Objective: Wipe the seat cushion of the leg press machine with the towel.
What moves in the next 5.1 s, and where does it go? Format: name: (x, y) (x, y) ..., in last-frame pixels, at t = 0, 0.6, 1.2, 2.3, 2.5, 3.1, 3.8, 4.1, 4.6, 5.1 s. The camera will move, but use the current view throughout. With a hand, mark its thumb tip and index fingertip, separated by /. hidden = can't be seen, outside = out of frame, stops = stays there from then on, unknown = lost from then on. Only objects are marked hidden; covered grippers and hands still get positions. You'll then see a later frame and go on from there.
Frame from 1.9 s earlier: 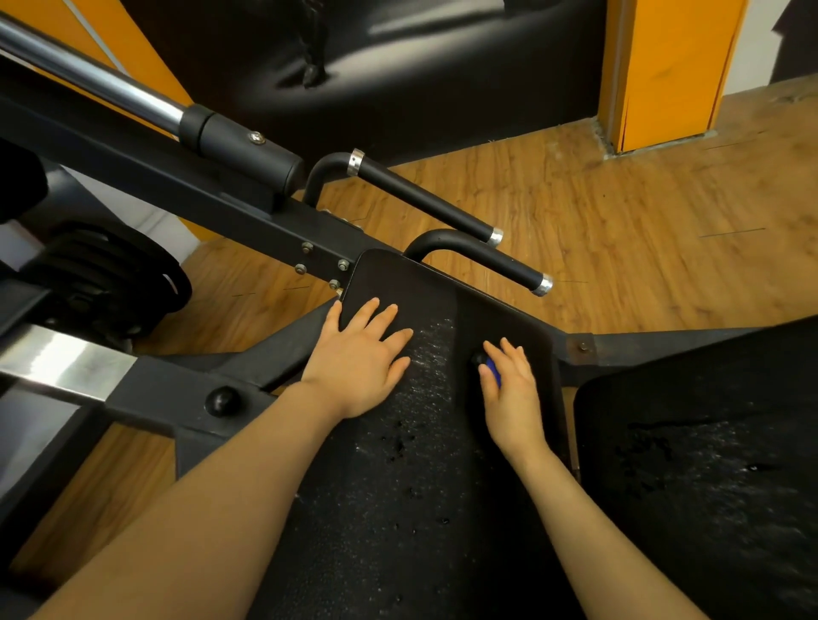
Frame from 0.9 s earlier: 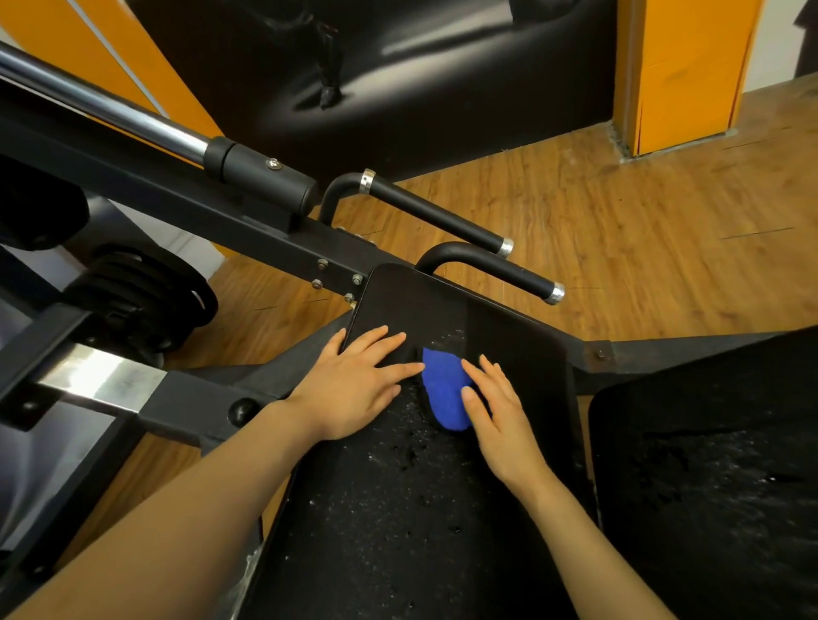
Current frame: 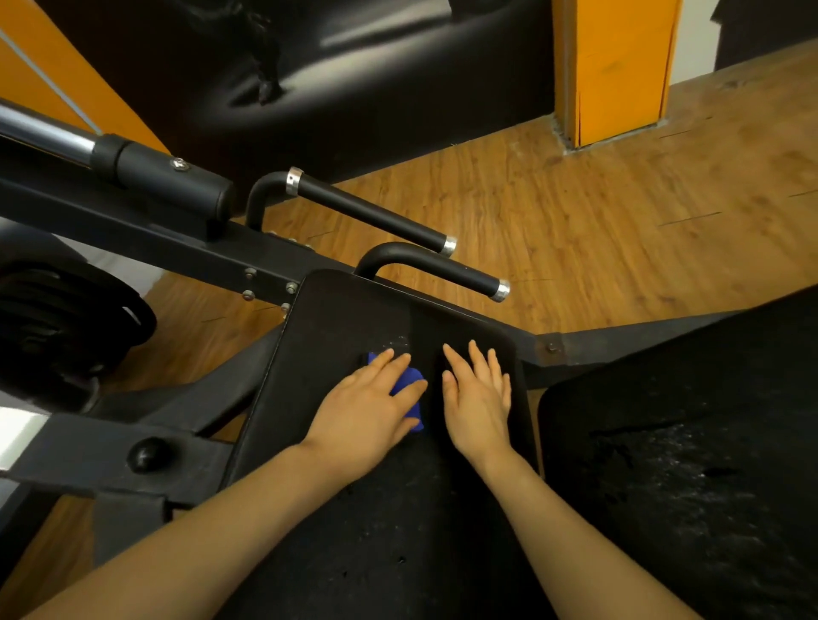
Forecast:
small folded blue towel: (397, 390) (405, 310) (400, 320) (394, 311) (392, 322) (374, 315) (357, 335) (346, 285) (327, 330) (330, 282)
left hand: (417, 413)/(431, 363) (420, 315)/(424, 292) (422, 336)/(420, 298) (408, 319)/(411, 285) (404, 330)/(410, 298) (389, 325)/(389, 288) (369, 349)/(370, 307) (359, 296)/(357, 262) (339, 340)/(335, 301) (343, 287)/(336, 256)

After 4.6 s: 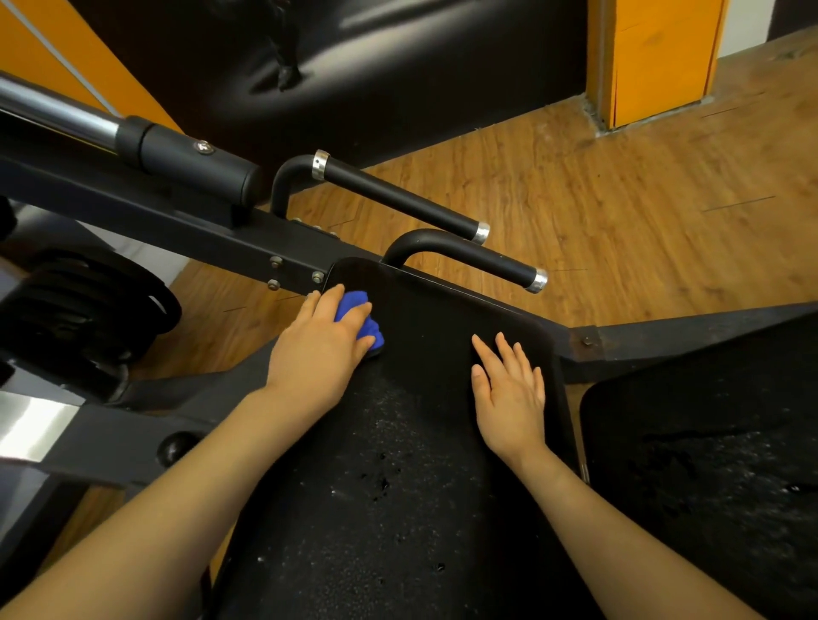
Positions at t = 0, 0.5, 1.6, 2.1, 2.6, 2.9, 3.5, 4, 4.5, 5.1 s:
small folded blue towel: (358, 322) (360, 272) (351, 302) (334, 385) (353, 346) (351, 404) (378, 350) (390, 375) (395, 404) (423, 348)
left hand: (371, 332)/(366, 291) (374, 277)/(366, 245) (364, 310)/(355, 273) (354, 400)/(343, 342) (374, 358)/(365, 313) (372, 422)/(364, 364) (397, 363)/(390, 319) (409, 386)/(402, 337) (414, 417)/(414, 359) (441, 353)/(434, 313)

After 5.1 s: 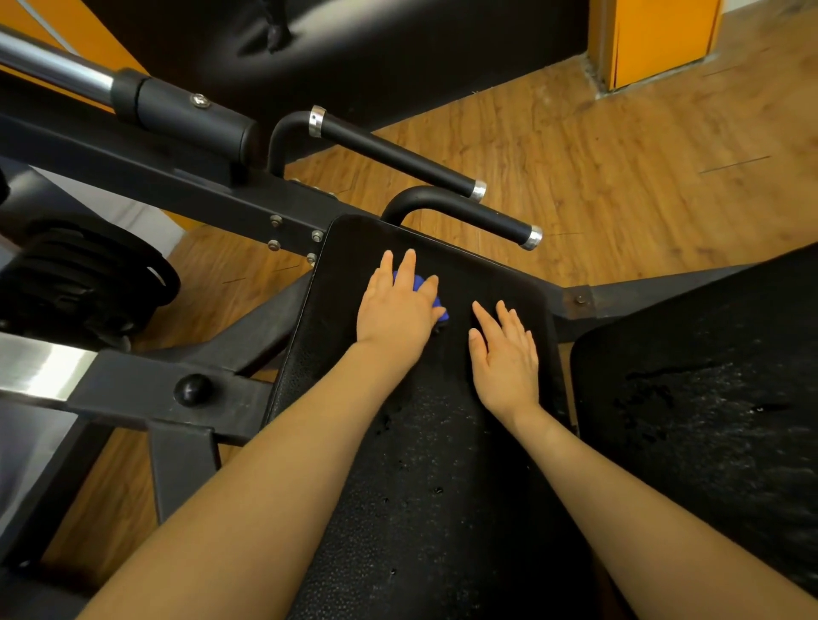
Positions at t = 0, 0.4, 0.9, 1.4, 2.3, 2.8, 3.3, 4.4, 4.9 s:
small folded blue towel: (421, 300) (424, 350) (439, 320) (438, 360) (423, 363) (296, 267) (302, 369) (336, 370) (288, 501)
left hand: (438, 305)/(431, 268) (442, 360)/(441, 314) (455, 328)/(450, 285) (462, 372)/(458, 327) (432, 376)/(443, 339) (306, 282)/(330, 224) (317, 380)/(319, 322) (352, 381)/(349, 335) (315, 525)/(313, 444)
right hand: (475, 328)/(480, 298) (475, 328)/(480, 299) (485, 337)/(490, 308) (490, 339)/(493, 311) (515, 347)/(521, 310) (489, 297)/(509, 230) (487, 433)/(495, 363) (476, 491)/(480, 437) (481, 496)/(484, 441)

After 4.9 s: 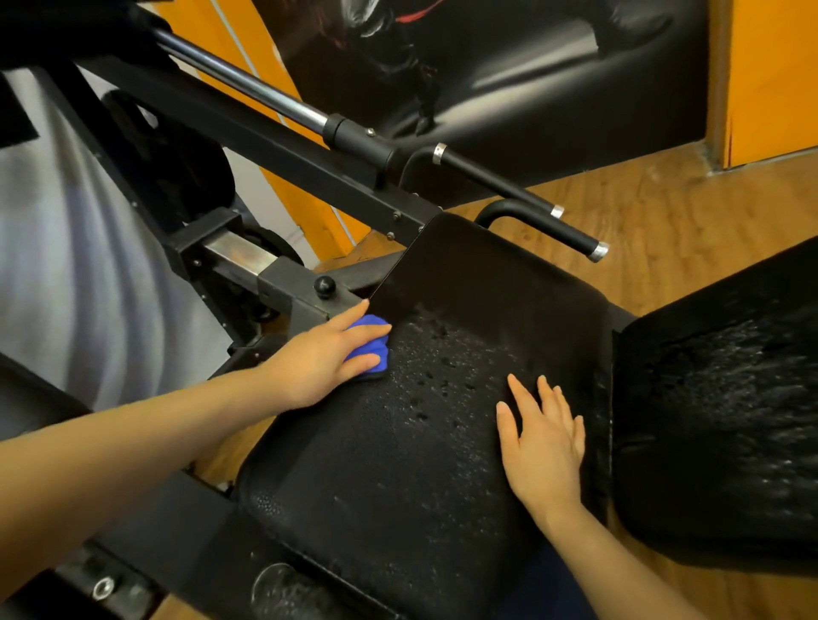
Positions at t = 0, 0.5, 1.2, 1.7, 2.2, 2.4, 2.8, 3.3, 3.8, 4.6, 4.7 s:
small folded blue towel: (367, 344) (408, 293) (388, 331) (424, 297) (416, 344) (438, 314) (439, 323) (442, 332) (451, 329) (472, 314) (469, 317)
left hand: (381, 357)/(390, 321) (418, 303)/(424, 272) (400, 340)/(409, 305) (435, 301)/(434, 277) (427, 353)/(433, 313) (448, 319)/(449, 285) (451, 327)/(452, 296) (455, 337)/(456, 299) (463, 334)/(463, 298) (481, 318)/(479, 289) (480, 324)/(478, 293)

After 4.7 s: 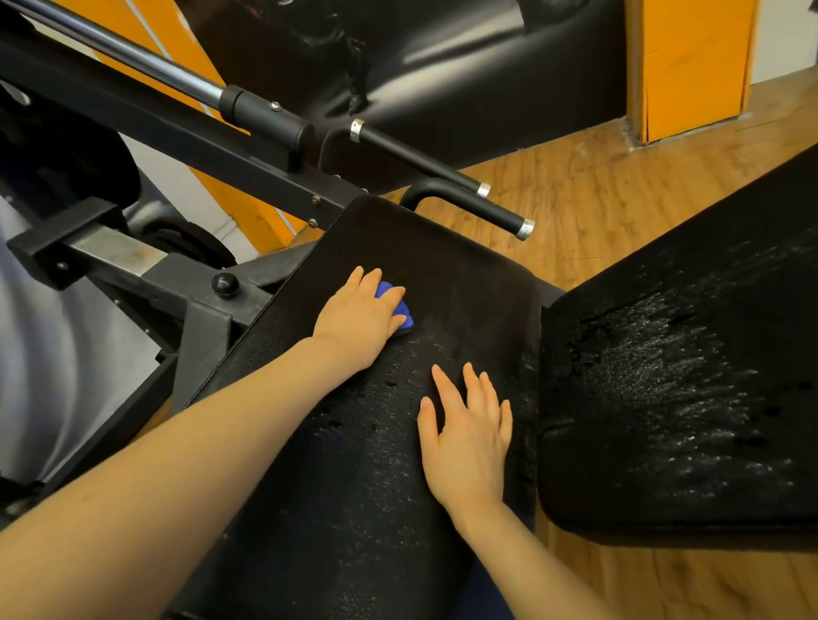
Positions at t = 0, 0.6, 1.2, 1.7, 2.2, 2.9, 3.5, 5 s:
small folded blue towel: (391, 307) (368, 360) (396, 349) (402, 355) (413, 336) (383, 402) (380, 406) (435, 323)
left hand: (402, 314)/(400, 280) (380, 366)/(388, 322) (405, 357)/(416, 321) (408, 360)/(421, 321) (423, 344)/(430, 308) (395, 415)/(408, 369) (386, 410)/(397, 350) (368, 313)/(381, 288)
right hand: (426, 393)/(440, 356) (428, 394)/(441, 356) (428, 394)/(443, 355) (431, 396)/(453, 362) (431, 397)/(453, 362) (437, 397)/(453, 363) (439, 402)/(446, 367) (419, 314)/(436, 292)

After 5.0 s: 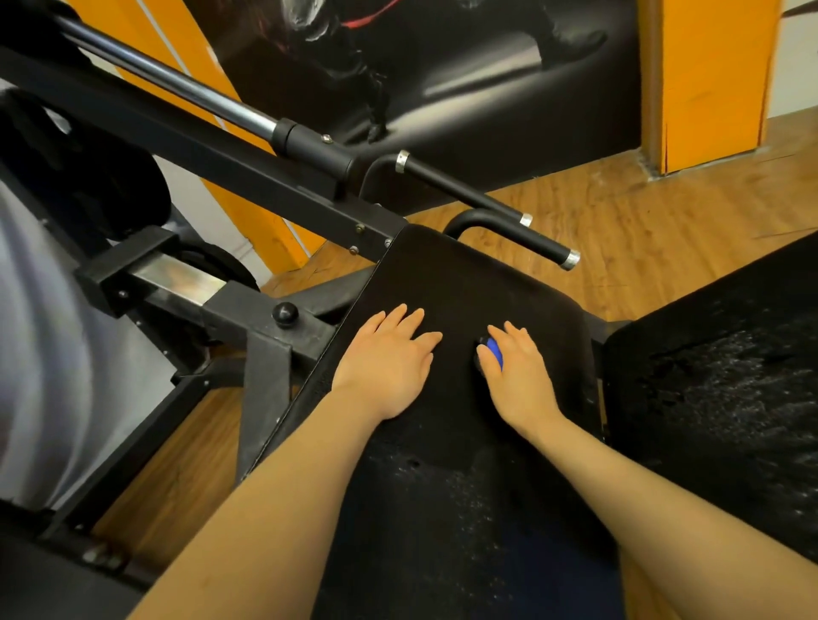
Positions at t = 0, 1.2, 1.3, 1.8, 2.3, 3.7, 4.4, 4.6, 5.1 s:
small folded blue towel: (495, 354) (505, 393) (505, 415) (518, 385) (526, 412) (542, 439) (547, 409) (547, 446) (524, 429)
left hand: (432, 344)/(440, 318) (433, 344)/(442, 317) (433, 343)/(442, 317) (431, 342)/(441, 318) (433, 343)/(443, 317) (432, 344)/(442, 318) (433, 345)/(442, 319) (432, 345)/(441, 320) (428, 378)/(431, 342)
right hand: (481, 345)/(493, 322) (489, 386)/(505, 354) (490, 409)/(506, 372) (506, 384)/(517, 350) (510, 407)/(520, 369) (532, 436)/(534, 397) (544, 409)/(543, 376) (538, 455)/(536, 412) (511, 428)/(516, 389)

